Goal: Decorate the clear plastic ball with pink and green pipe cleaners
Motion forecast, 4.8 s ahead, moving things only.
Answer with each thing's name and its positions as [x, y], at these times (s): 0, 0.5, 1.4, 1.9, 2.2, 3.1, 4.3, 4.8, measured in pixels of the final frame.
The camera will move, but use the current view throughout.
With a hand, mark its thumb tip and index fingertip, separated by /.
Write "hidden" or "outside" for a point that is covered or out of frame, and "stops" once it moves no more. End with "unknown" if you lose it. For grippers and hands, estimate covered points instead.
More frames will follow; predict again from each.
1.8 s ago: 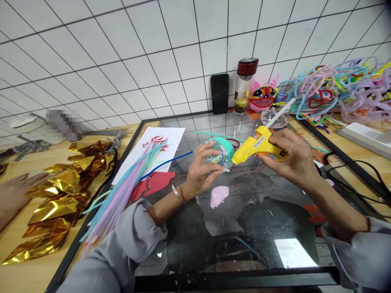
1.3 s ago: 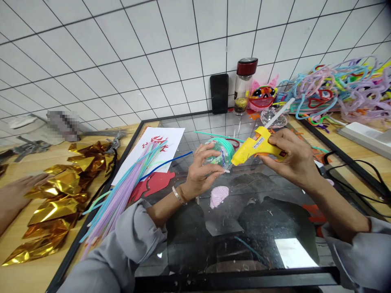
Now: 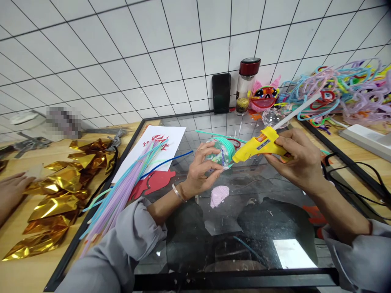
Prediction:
yellow hot glue gun: [260, 144] [260, 143] [257, 142] [257, 142] [258, 142] [274, 142] [279, 146] [279, 146]
left hand: [221, 169]/[221, 170] [215, 157]/[213, 158] [214, 155]/[212, 155] [214, 155]/[213, 155] [214, 155]/[213, 155] [215, 156]/[213, 157] [225, 167]/[224, 166] [223, 165]/[222, 166]
right hand: [263, 153]/[266, 146] [260, 150]/[265, 151] [259, 151]/[261, 145] [257, 151]/[263, 150] [256, 151]/[262, 150] [271, 148]/[277, 152] [239, 163]/[238, 169] [237, 160]/[238, 165]

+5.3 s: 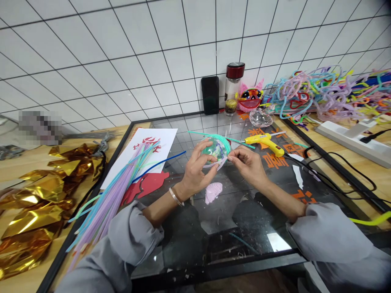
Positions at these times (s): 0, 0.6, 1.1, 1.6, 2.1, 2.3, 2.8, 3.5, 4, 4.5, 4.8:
left hand: [217, 164]/[215, 163] [217, 163]/[215, 163] [216, 163]/[214, 163] [209, 168]/[218, 153] [208, 160]/[214, 146] [208, 160]/[212, 146] [209, 162]/[200, 156] [209, 160]/[202, 155] [209, 162]/[201, 156] [209, 162]/[202, 156] [209, 166]/[203, 157]
right hand: [228, 156]/[230, 160] [229, 155]/[231, 158] [228, 156]/[231, 147] [232, 155]/[228, 138] [231, 154]/[227, 139] [230, 154]/[227, 140] [230, 153]/[234, 153] [230, 154]/[234, 148] [230, 154]/[234, 152] [230, 152]/[235, 152] [232, 152]/[237, 152]

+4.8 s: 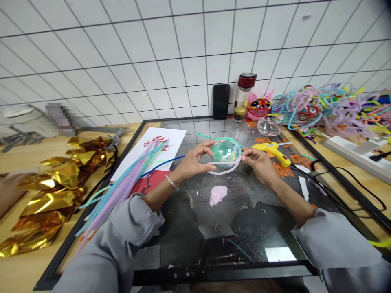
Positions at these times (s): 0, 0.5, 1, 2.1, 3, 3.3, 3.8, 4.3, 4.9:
left hand: [216, 169]/[211, 159] [213, 171]/[214, 166] [212, 159]/[211, 162] [211, 152]/[208, 153] [210, 151]/[210, 147] [207, 149]/[211, 144] [208, 150]/[210, 146] [216, 157]/[213, 157] [215, 155]/[218, 158]
right hand: [238, 157]/[243, 158] [239, 157]/[244, 155] [239, 156]/[243, 155] [238, 157]/[242, 154] [235, 161]/[241, 159] [234, 167]/[234, 166] [235, 169]/[236, 144] [224, 169]/[224, 146] [226, 167]/[221, 159]

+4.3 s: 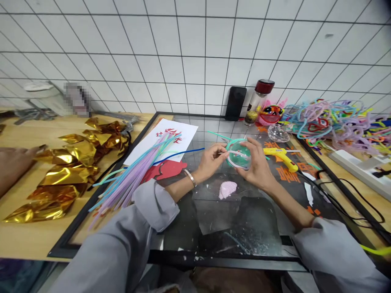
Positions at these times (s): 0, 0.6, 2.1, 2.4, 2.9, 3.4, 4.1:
clear plastic ball with green and pink pipe cleaners: [240, 154] [242, 154] [242, 151] [240, 151] [238, 151] [232, 148] [231, 148]
left hand: [229, 154]/[226, 154] [229, 152]/[230, 156] [233, 156]/[232, 146] [233, 153]/[228, 144] [228, 153]/[229, 141] [222, 147]/[220, 137] [222, 147]/[221, 138]
right hand: [235, 166]/[239, 144] [237, 164]/[234, 157] [234, 162]/[240, 144] [231, 160]/[239, 141] [254, 153]/[255, 140] [249, 152]/[246, 146] [243, 155]/[245, 155]

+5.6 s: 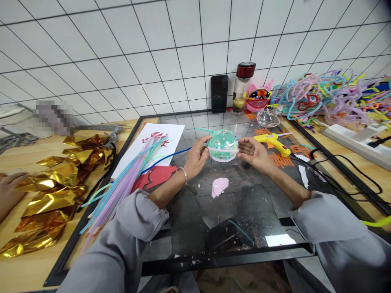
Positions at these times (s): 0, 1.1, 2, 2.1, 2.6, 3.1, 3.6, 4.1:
right hand: [235, 157]/[240, 144] [240, 156]/[239, 157] [243, 153]/[247, 154] [244, 153]/[247, 153] [245, 151]/[247, 153] [244, 151]/[246, 153] stops

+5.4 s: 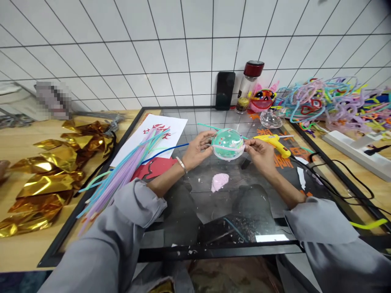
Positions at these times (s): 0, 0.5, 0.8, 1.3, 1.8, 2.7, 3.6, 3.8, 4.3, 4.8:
left hand: [214, 149]/[215, 135] [212, 148]/[214, 140] [212, 147]/[211, 141] [213, 148]/[213, 144] [214, 146]/[212, 144] [213, 147]/[214, 146] [215, 149]/[215, 140] [215, 148]/[217, 139] [214, 149]/[215, 140] [213, 148]/[213, 138]

